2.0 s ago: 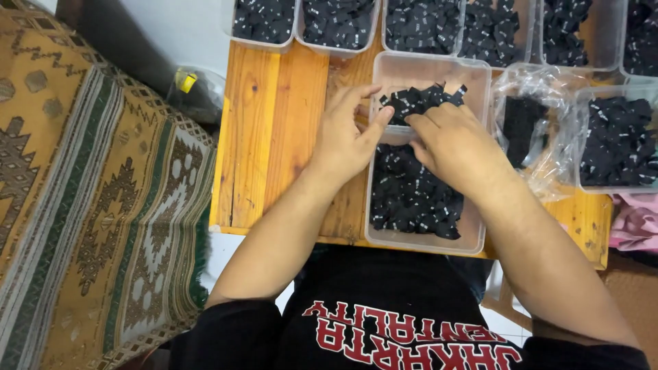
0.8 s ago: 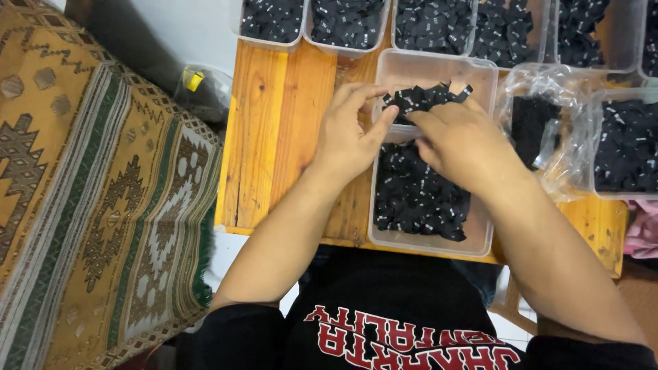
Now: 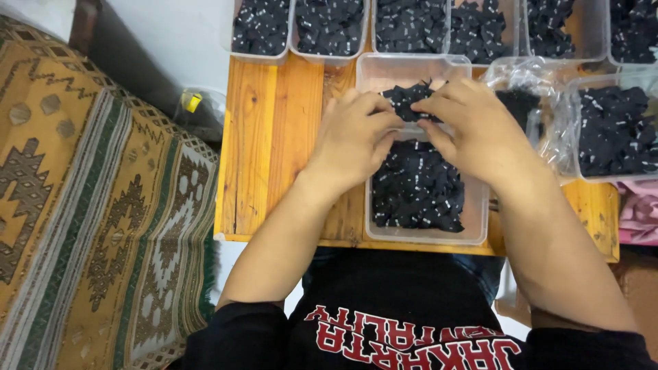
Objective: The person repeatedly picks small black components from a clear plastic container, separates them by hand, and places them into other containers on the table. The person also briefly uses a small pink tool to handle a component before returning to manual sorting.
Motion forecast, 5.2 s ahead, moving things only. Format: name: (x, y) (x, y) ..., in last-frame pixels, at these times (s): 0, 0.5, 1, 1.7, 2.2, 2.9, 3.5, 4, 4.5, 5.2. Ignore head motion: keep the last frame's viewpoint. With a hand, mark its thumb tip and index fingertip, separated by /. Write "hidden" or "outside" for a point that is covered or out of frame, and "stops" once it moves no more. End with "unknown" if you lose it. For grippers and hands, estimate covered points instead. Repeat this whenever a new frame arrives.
left hand: (395, 133)/(398, 131) (372, 118)/(365, 97) (381, 136)/(393, 123) (378, 131)/(395, 129) (377, 130)/(396, 127) (378, 130)/(395, 125) (380, 129)/(396, 125) (386, 128)/(391, 109) (400, 137)/(408, 127) (410, 150)/(411, 147)
right hand: (421, 123)/(416, 111) (423, 188)/(413, 181) (414, 179)/(395, 176) (425, 200)/(411, 187) (387, 201)/(374, 184) (402, 208)/(401, 213) (416, 207)/(390, 200) (430, 166)/(419, 156) (417, 172)/(415, 167) (434, 153)/(430, 149)

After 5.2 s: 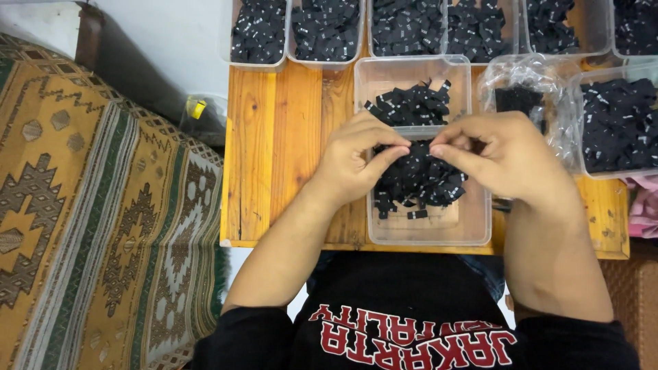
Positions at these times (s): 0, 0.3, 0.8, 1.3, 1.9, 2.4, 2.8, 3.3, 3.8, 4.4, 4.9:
small black fabric label: (419, 147) (407, 128) (413, 76) hidden hidden hidden hidden hidden hidden hidden hidden
small black fabric label: hidden hidden hidden hidden (434, 146) (435, 125) (413, 114) (425, 117) (425, 109) hidden hidden
left hand: (409, 149)/(410, 146) (398, 137)/(403, 125) (408, 82)/(412, 83) (420, 124)/(434, 104) (431, 150)/(436, 151) (419, 126)/(431, 132) (408, 111)/(421, 122) (416, 117)/(423, 118) (409, 112)/(424, 105) (399, 118)/(426, 109) (427, 149)/(432, 138)
right hand: (434, 151)/(431, 147) (449, 133)/(438, 122) (429, 157)/(441, 152) (434, 158)/(432, 154) (439, 158)/(442, 155) (462, 136)/(453, 134) (467, 103)/(461, 116) (442, 122)/(437, 110) (432, 123)/(427, 103) (427, 161)/(428, 155) (438, 150)/(438, 141)

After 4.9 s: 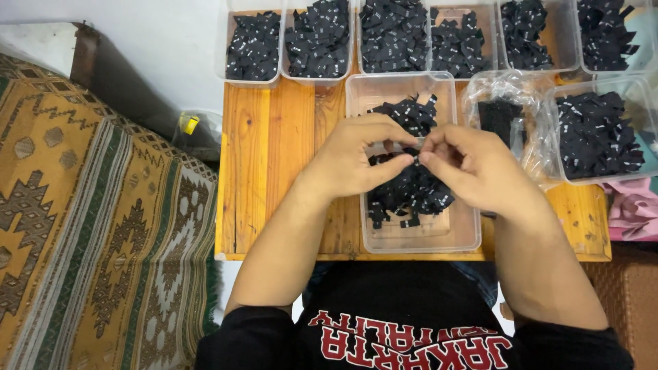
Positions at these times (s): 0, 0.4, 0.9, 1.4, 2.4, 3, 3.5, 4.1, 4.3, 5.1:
pink thread snips: (488, 214) (488, 214) (488, 214) (488, 214) (488, 214) (554, 234) (568, 187) (569, 177) (565, 175) (560, 174)
small black fabric label: (415, 153) (420, 149) (414, 139) (401, 125) (421, 148) (497, 149) (540, 144) (545, 151) (544, 151) (538, 153)
left hand: (414, 159)/(418, 149) (414, 151)/(417, 151) (407, 140)/(415, 130) (398, 133)/(402, 121) (415, 146)/(396, 154) (492, 155)/(500, 138) (531, 144)/(536, 139) (538, 151)/(541, 150) (534, 151)/(538, 151) (532, 153)/(535, 153)
right hand: (425, 160)/(425, 152) (429, 155)/(429, 145) (445, 124)/(445, 112) (448, 129)/(450, 114) (556, 206)/(557, 203) (539, 251)/(533, 241) (540, 197)/(524, 192) (536, 189)/(516, 185) stops

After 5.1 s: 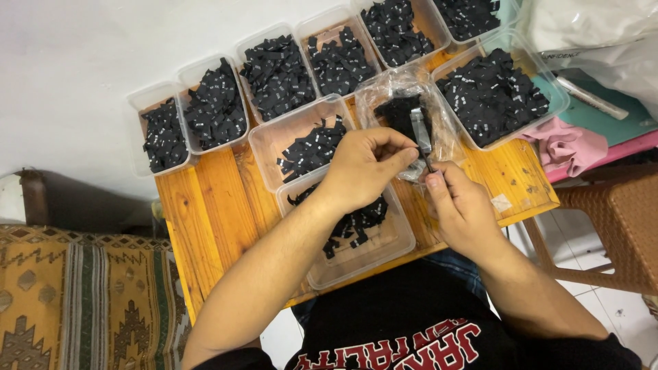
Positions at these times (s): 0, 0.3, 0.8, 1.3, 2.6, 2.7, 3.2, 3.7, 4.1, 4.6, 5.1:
pink thread snips: (431, 169) (437, 173) (436, 172) (434, 171) (460, 172) (459, 173) (435, 182) (449, 197) (431, 204) (420, 196) hidden
small black fabric label: (418, 149) (416, 147) (399, 133) (419, 144) (337, 124) hidden hidden hidden hidden hidden hidden
left hand: (412, 153)/(418, 149) (408, 151)/(414, 148) (395, 136)/(399, 129) (411, 146)/(416, 140) (335, 131)/(339, 116) (332, 132)/(336, 116) (407, 172)/(410, 143) (328, 154)/(325, 176) (265, 165)/(262, 177) (221, 144)/(222, 146) (326, 159)/(330, 155)
right hand: (437, 175)/(424, 179) (446, 174)/(423, 183) (442, 180)/(435, 162) (441, 176)/(430, 161) (450, 170)/(458, 154) (448, 173)/(458, 154) (423, 190)/(432, 164) (444, 213)/(443, 182) (432, 218)/(427, 190) (431, 204)/(433, 192) (358, 178)/(362, 170)

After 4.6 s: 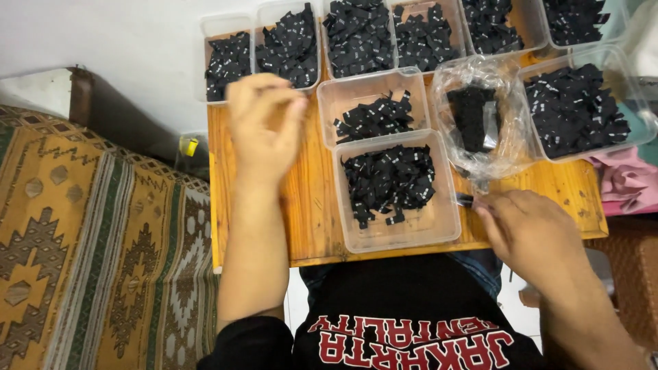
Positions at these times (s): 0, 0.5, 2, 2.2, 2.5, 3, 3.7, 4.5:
left hand: (299, 96)/(297, 100) (397, 140)/(401, 138) (380, 117)/(380, 95) (384, 123)/(388, 109) (393, 143)/(398, 135) (403, 172)/(404, 155) (379, 131)/(385, 149) (405, 153)/(407, 143)
right hand: (481, 214)/(484, 203) (412, 169)/(419, 162) (423, 171)/(425, 165) (421, 175)/(426, 168) (421, 168)/(427, 163) (415, 170)/(417, 174) (419, 162)/(425, 168) (413, 140)/(418, 145)

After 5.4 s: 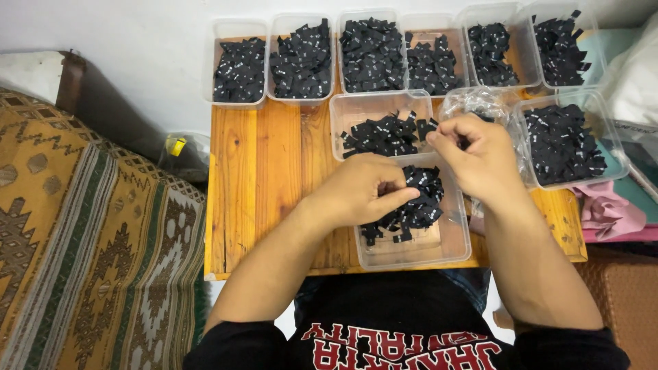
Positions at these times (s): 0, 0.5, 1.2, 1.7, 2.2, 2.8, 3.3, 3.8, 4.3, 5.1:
small black fabric label: hidden hidden hidden hidden (405, 171) (408, 161) (388, 152) hidden hidden hidden
left hand: (417, 191)/(400, 199) (416, 197)/(398, 206) (406, 170)/(398, 182) (389, 162)/(386, 158) (403, 179)/(407, 163) (402, 175)/(404, 156) (389, 156)/(392, 148) (387, 152)/(387, 151) (403, 184)/(401, 171) (392, 174)/(391, 177)
right hand: (431, 136)/(432, 141) (417, 136)/(418, 131) (417, 184)/(417, 178) (415, 180)/(415, 182) (417, 177)/(414, 171) (423, 157)/(418, 157) (407, 169)/(410, 162) (422, 203)/(422, 188) (414, 195)/(418, 195) (410, 184)/(412, 186)

